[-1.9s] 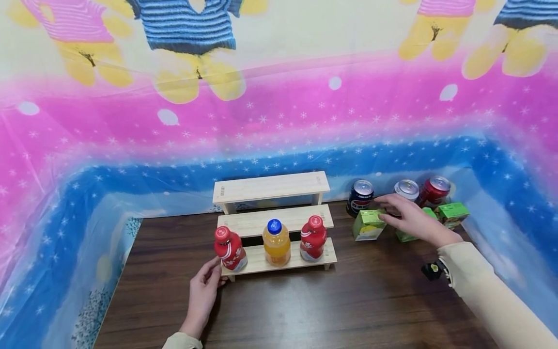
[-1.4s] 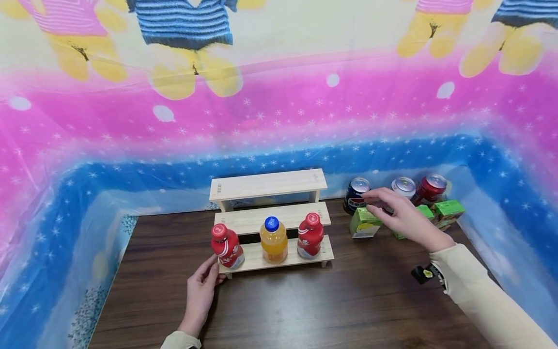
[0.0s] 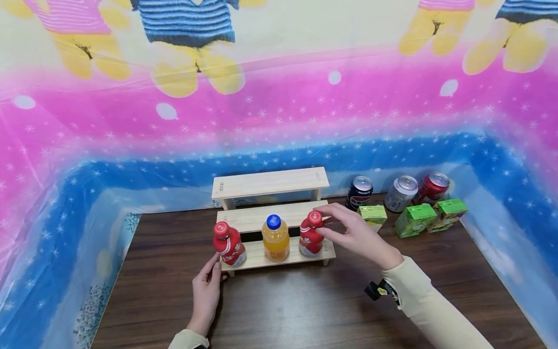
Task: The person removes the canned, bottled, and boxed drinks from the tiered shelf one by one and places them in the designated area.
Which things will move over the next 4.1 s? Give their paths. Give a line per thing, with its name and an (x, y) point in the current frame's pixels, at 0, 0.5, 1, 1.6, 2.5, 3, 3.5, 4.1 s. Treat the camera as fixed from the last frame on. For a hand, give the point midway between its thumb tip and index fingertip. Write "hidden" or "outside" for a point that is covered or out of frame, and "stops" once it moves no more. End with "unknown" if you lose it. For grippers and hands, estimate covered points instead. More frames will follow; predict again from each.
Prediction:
red bottle with red cap: (311, 235) (312, 234) (312, 234) (313, 236) (326, 242) (350, 247) (381, 247) (425, 240)
right hand: (307, 220) (305, 219) (302, 220) (304, 221) (319, 225) (344, 229) (378, 227) (423, 221)

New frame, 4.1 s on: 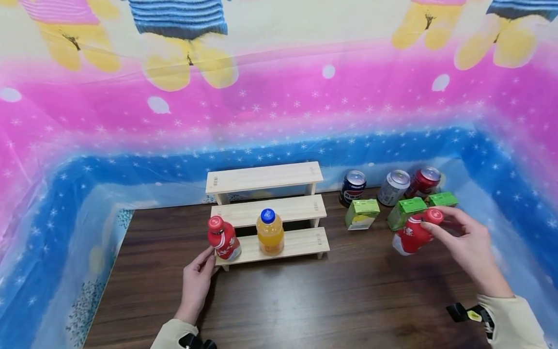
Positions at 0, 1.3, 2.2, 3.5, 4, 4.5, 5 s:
red bottle with red cap: (416, 233) (455, 230) stops
right hand: (415, 215) (457, 212) (458, 209) (395, 193) (358, 193) (332, 193) (311, 196)

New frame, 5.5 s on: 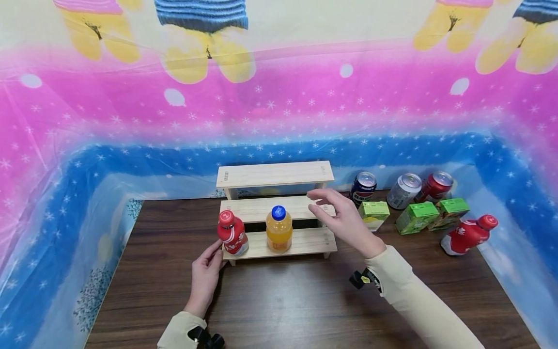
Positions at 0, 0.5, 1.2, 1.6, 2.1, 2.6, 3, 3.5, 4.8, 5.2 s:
orange drink bottle with blue cap: (279, 229) (279, 229) (279, 229) (279, 229) (281, 230) (291, 234) (310, 239) (343, 242) (428, 240) (436, 242)
right hand: (302, 200) (283, 208) (269, 215) (269, 214) (271, 214) (283, 217) (301, 222) (335, 224) (425, 225) (434, 226)

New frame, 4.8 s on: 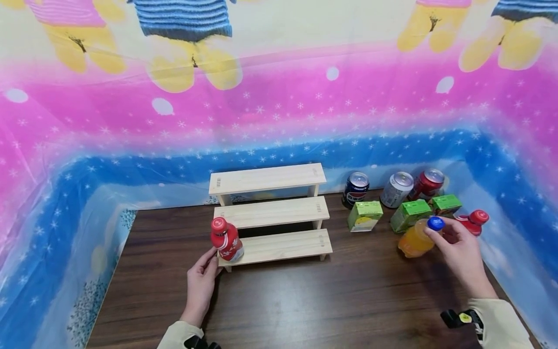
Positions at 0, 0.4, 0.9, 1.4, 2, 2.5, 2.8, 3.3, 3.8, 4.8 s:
right hand: (418, 222) (427, 224) (428, 221) (431, 217) (418, 210) (386, 207) (366, 208) (336, 209) (307, 210) (255, 214)

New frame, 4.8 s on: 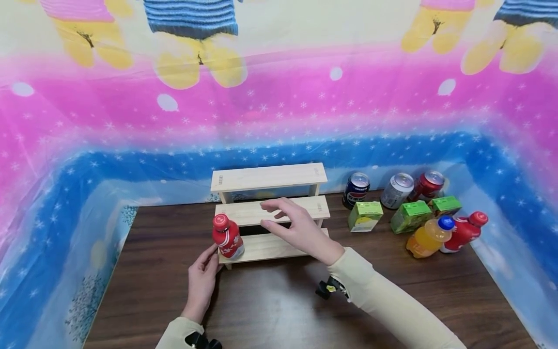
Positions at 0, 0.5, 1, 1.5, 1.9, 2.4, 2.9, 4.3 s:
red bottle with red cap: (228, 237) (228, 237) (227, 237) (227, 237) (228, 238) (238, 241) (263, 241) (354, 233)
right hand: (257, 212) (229, 217) (217, 224) (217, 224) (218, 225) (228, 227) (252, 227) (347, 216)

